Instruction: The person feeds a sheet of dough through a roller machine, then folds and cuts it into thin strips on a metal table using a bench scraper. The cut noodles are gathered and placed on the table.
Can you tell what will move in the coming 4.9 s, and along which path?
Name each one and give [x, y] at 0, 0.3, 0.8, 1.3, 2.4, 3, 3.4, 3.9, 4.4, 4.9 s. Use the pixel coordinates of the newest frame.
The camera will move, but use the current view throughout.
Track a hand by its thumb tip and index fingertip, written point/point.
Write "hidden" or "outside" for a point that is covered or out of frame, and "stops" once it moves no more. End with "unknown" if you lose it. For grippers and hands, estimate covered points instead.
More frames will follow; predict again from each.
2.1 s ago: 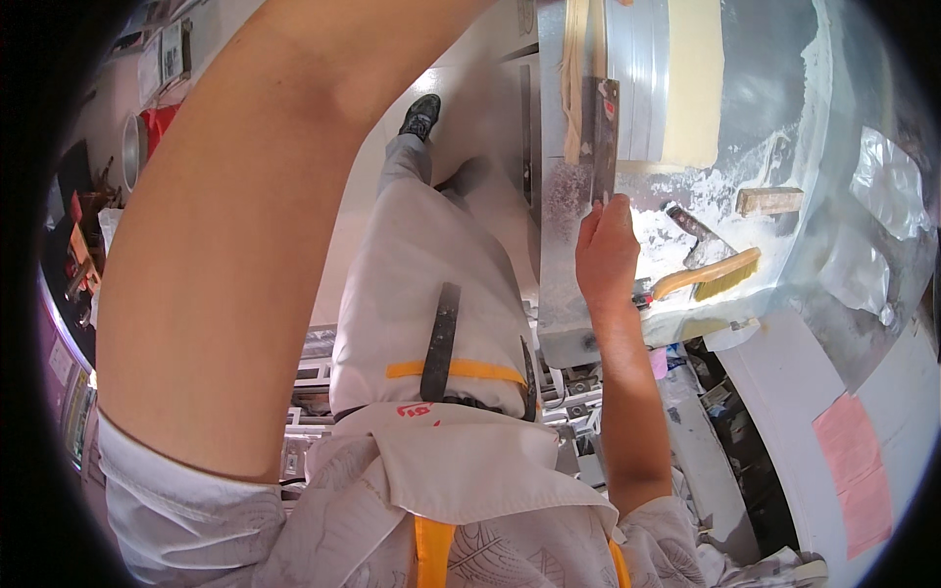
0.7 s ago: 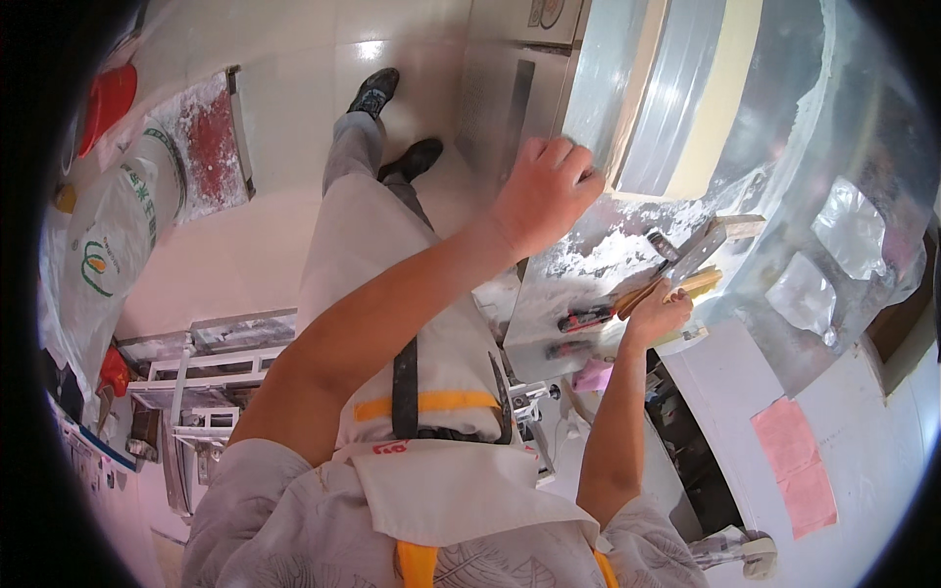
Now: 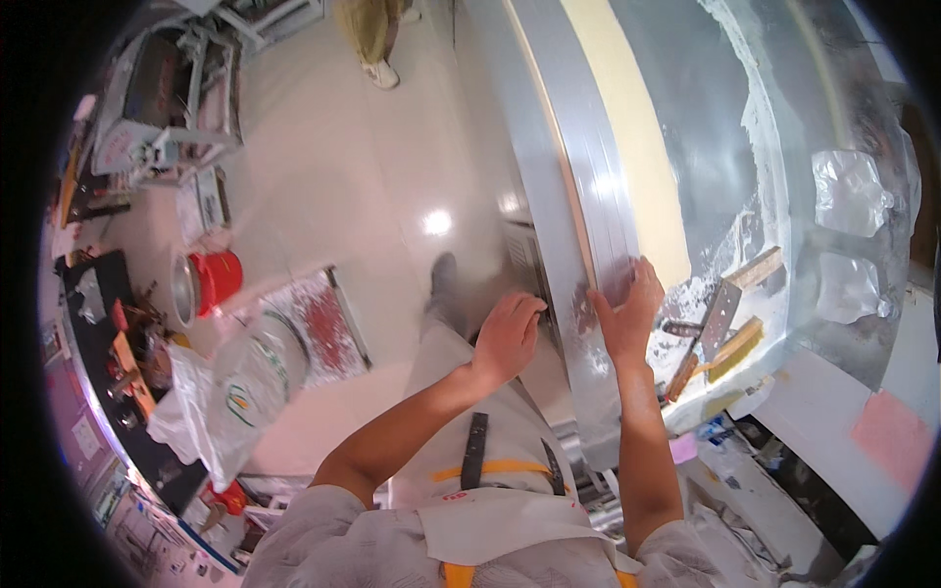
long metal straightedge: [588, 147] [566, 92] [576, 106] [588, 141] [605, 182] [600, 169] [575, 101] [559, 67] [557, 64] [571, 88]
left hand: [534, 318]/[541, 308] [475, 281]/[486, 270] [526, 135]/[550, 120] [540, 94]/[590, 85] [550, 80]/[594, 79] [550, 84]/[594, 82] [538, 93]/[588, 80] [534, 63]/[579, 39] [530, 61]/[573, 37] [530, 46]/[577, 31]
right hand: [596, 295]/[637, 261] [593, 297]/[634, 265] [587, 296]/[634, 265] [605, 316]/[621, 328] [610, 319]/[614, 320] [612, 320]/[615, 324] [608, 341]/[612, 343] [616, 352]/[618, 356] [610, 354]/[613, 359] [608, 338]/[615, 345]

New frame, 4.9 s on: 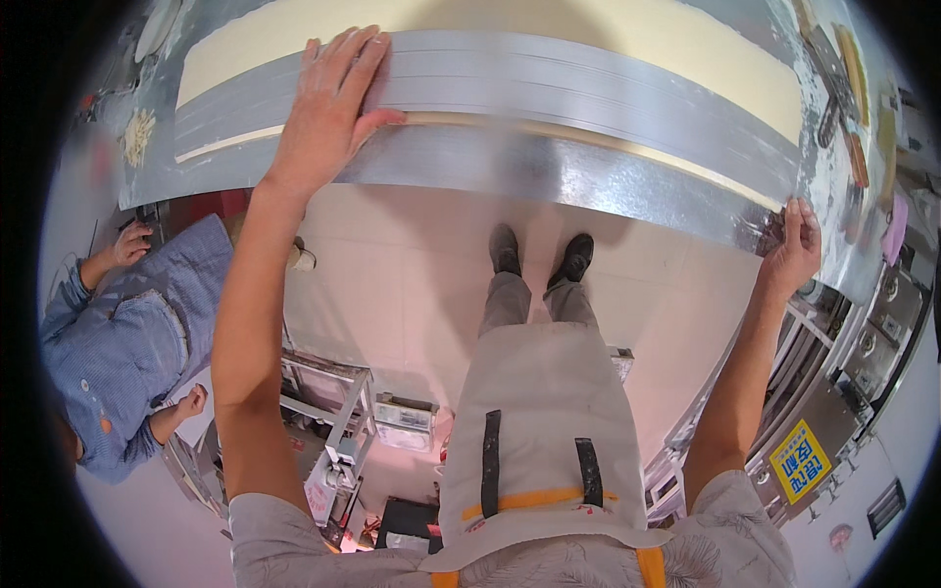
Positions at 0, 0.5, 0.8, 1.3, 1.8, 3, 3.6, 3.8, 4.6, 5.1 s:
long metal straightedge: [493, 76] [530, 82] [535, 81] [452, 74] [446, 69] [371, 82] stops
red and black utility knife: [859, 209] [859, 209] [859, 209] [859, 209] [859, 209] [859, 209] [876, 201] [858, 163] outside [194, 91]
left hand: [396, 110]/[388, 37] [388, 111]/[381, 38] [392, 114]/[381, 37] [422, 125]/[397, 49] [431, 122]/[400, 43] [396, 118]/[353, 64] [380, 132]/[328, 75] [384, 129]/[330, 75] [464, 100]/[332, 79] [419, 90]/[336, 75]
right hand: [792, 206]/[799, 201] [789, 207]/[796, 202] [789, 201]/[795, 198] [799, 211]/[797, 204] [800, 210]/[799, 206] [825, 227]/[832, 222] [864, 208]/[856, 206] [849, 168]/[840, 162] outside [202, 92]/[230, 72]

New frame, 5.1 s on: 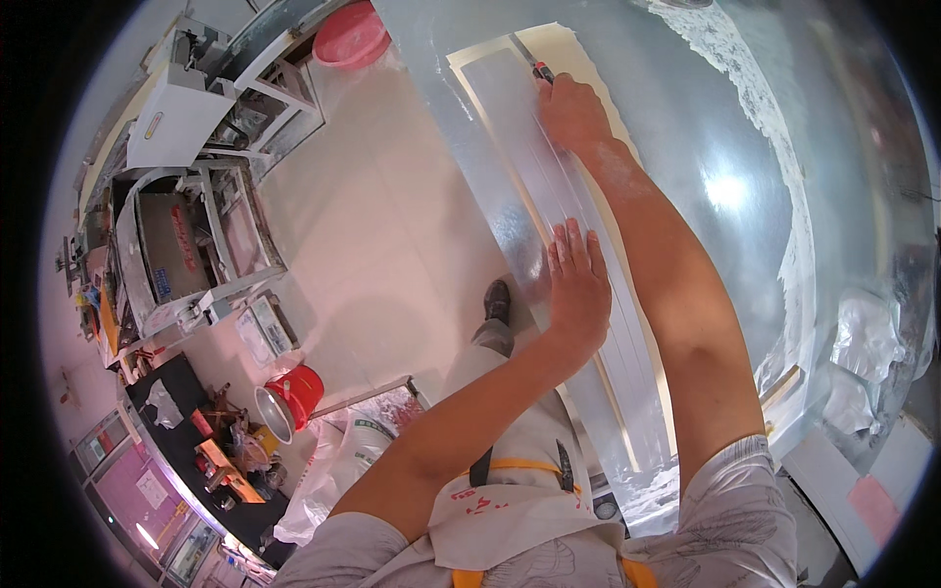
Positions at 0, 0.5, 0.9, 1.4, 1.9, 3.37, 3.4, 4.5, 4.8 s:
red and black utility knife: [540, 69] [531, 67] [522, 58] [522, 55] [550, 104] [659, 373] [661, 376] [669, 418] [671, 429]
left hand: [595, 295]/[588, 236] [595, 290]/[590, 239] [595, 292]/[591, 240] [603, 313]/[591, 238] [603, 315]/[588, 237] [587, 307]/[573, 216] [587, 306]/[573, 215] [635, 402]/[623, 338] [629, 395]/[620, 331]
right hand: [540, 81]/[558, 96] [531, 80]/[550, 90] [531, 86]/[535, 76] [536, 75]/[532, 76] [564, 128]/[559, 128] [659, 390]/[660, 388] [660, 394]/[661, 392] [666, 427]/[666, 425] [669, 439]/[669, 436]

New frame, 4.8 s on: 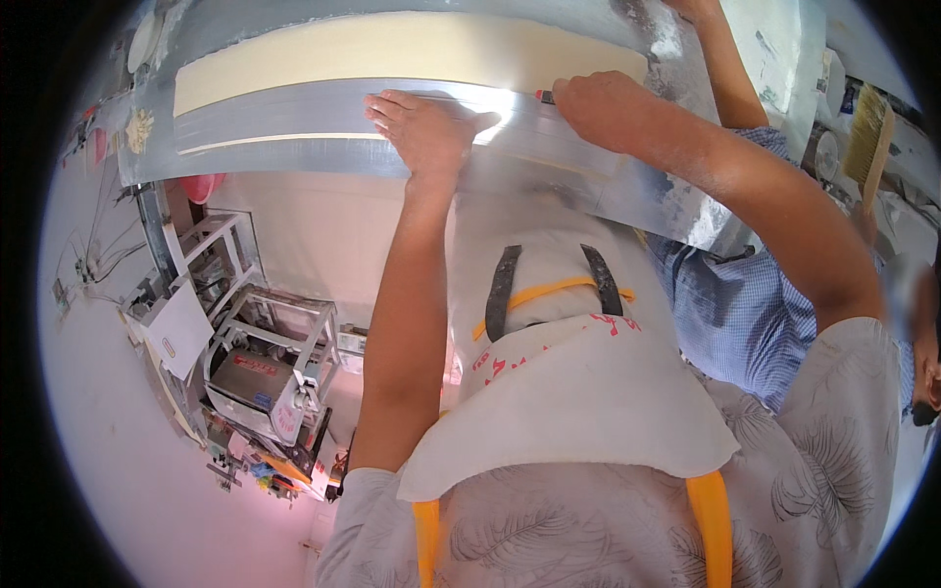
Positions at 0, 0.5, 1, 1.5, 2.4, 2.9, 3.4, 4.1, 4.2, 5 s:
red and black utility knife: [545, 97] [606, 116] [649, 135] [701, 161] [207, 84] [186, 103] [184, 107] hidden hidden [497, 85]
left hand: [491, 117]/[381, 96] [491, 119]/[381, 97] [487, 121]/[379, 99] [491, 119]/[380, 96] [316, 109]/[246, 115] [316, 104]/[254, 115] [317, 101]/[253, 115] [322, 104]/[248, 115] [323, 103]/[251, 116] [313, 113]/[244, 118]
right hand: [576, 109]/[578, 105] [641, 133]/[640, 124] [679, 152]/[678, 145] [725, 177]/[727, 172] [210, 93]/[223, 73] [190, 105]/[197, 92] [191, 105]/[200, 100] [242, 95]/[251, 89] [257, 91]/[265, 84] [533, 96]/[528, 89]

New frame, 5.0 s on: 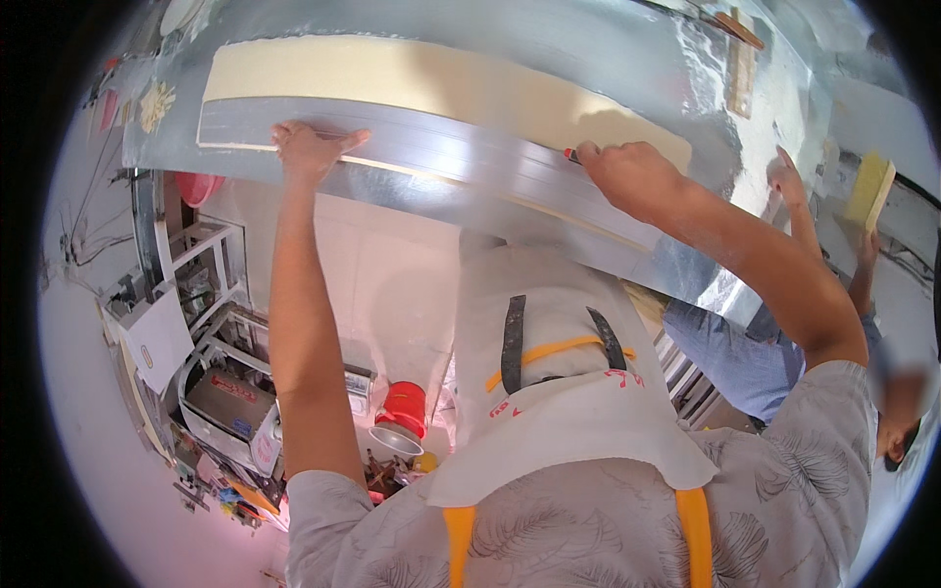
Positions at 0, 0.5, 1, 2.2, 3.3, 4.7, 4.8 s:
long metal straightedge: [434, 144] [434, 144] [434, 144] [441, 161] [470, 91] [465, 73] [464, 73]
red and black utility knife: [572, 154] [687, 216] [727, 238] [716, 237] stops
left hand: [364, 138]/[283, 124] [348, 142]/[275, 128] [348, 145]/[305, 120] [391, 122]/[381, 88] [419, 105]/[429, 47] [436, 116]/[435, 54] [436, 117]/[434, 54]
right hand: [606, 173]/[602, 165] [712, 237]/[709, 223] [728, 254]/[735, 248] [661, 222]/[659, 230] [677, 174]/[674, 183] [698, 187]/[692, 192] [698, 187]/[692, 193]

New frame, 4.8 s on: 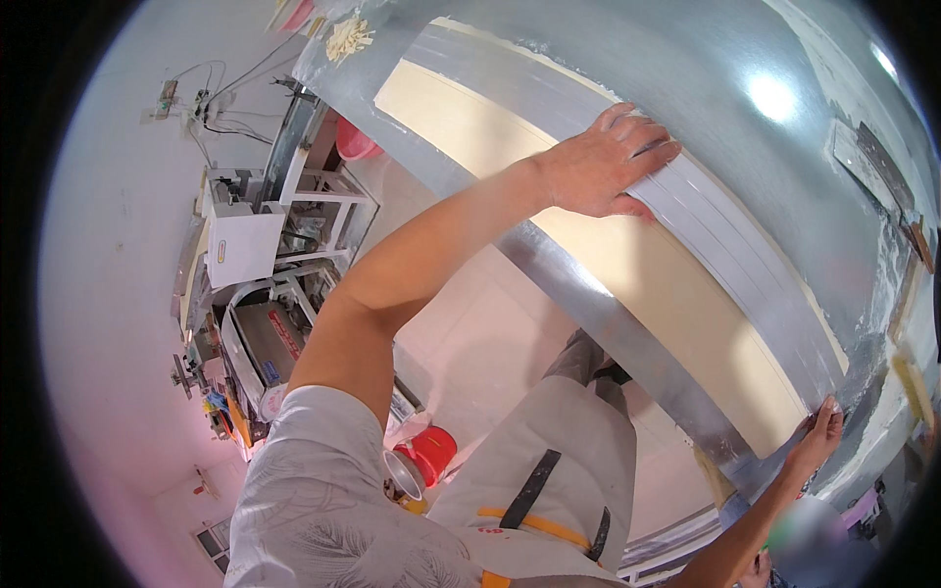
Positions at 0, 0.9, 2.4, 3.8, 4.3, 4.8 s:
long metal straightedge: [669, 179] [691, 213] [659, 182] [663, 209] [637, 212] [637, 212]
red and black utility knife: [821, 460] [821, 460] [821, 460] [821, 460] [825, 476] [842, 439]
left hand: [650, 222]/[677, 150] [644, 200]/[674, 137] [654, 224]/[676, 146] [638, 196]/[665, 130] [634, 200]/[661, 133] [560, 140]/[523, 98]
right hand: [831, 402]/[823, 405] [831, 389]/[820, 393] [836, 399]/[826, 410] [819, 378]/[809, 387] [804, 485]/[821, 489] [829, 453]/[826, 452]

